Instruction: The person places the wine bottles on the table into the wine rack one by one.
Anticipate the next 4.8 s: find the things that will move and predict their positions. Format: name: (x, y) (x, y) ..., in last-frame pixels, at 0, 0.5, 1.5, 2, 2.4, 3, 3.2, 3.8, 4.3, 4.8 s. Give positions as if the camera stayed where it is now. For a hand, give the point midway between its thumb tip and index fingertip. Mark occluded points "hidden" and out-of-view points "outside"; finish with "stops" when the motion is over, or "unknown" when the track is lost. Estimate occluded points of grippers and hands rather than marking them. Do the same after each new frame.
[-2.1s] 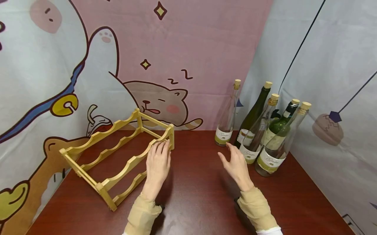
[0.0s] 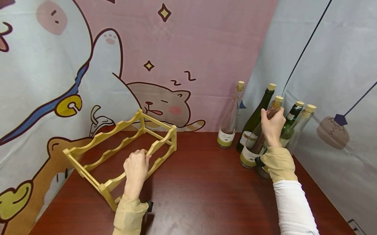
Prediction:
clear corked wine bottle with white and yellow label: (259, 138) (258, 139) (255, 140) (252, 141) (249, 146) (243, 154) (243, 155) (237, 157) (232, 157) (227, 159)
right hand: (270, 110) (270, 110) (270, 111) (270, 112) (272, 116) (271, 126) (271, 129) (272, 133) (265, 137) (259, 139)

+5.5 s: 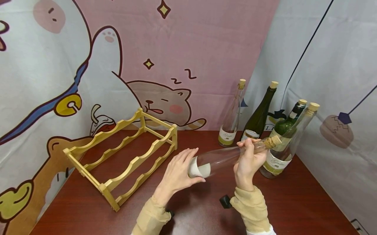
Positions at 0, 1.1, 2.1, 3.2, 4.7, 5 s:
clear corked wine bottle with white and yellow label: (218, 161) (215, 160) (211, 159) (203, 156) (202, 161) (202, 163)
left hand: (203, 166) (204, 165) (199, 165) (194, 162) stops
right hand: (254, 141) (252, 142) (245, 139) (231, 144) (234, 154) (233, 156)

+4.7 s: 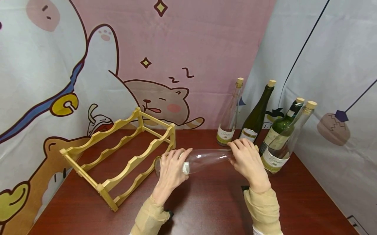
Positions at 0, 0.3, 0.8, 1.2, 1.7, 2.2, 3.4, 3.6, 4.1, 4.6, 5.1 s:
clear corked wine bottle with white and yellow label: (200, 161) (200, 162) (200, 162) (200, 163) (198, 163) (199, 164) (202, 158) (202, 157) (198, 155) (194, 154) (191, 154)
left hand: (191, 163) (190, 162) (190, 162) (189, 163) (188, 164) (191, 165) (155, 148) (152, 149) (147, 152) stops
right hand: (232, 153) (232, 155) (231, 161) (231, 165) (231, 166) (232, 166) (232, 164) (232, 163) (228, 162) (223, 162) (219, 162)

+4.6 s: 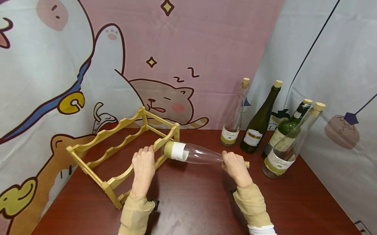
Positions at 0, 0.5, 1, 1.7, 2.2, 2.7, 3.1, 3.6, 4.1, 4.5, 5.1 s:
clear corked wine bottle with white and yellow label: (199, 154) (195, 154) (189, 154) (182, 153) (176, 152) (170, 149) (163, 146) (159, 145) (156, 143) stops
right hand: (227, 163) (223, 163) (217, 164) (207, 166) (200, 166) (192, 164) (186, 163) (182, 161) (178, 159) (176, 158) (176, 157)

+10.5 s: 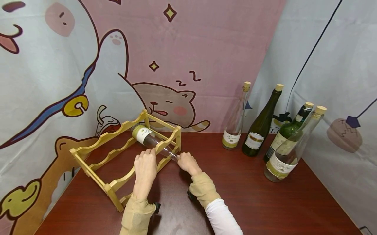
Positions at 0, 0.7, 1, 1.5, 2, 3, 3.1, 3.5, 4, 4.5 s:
right hand: (180, 160) (180, 160) (181, 161) (193, 157) (216, 144) (296, 130) (304, 129) (311, 124) (305, 126) (304, 128)

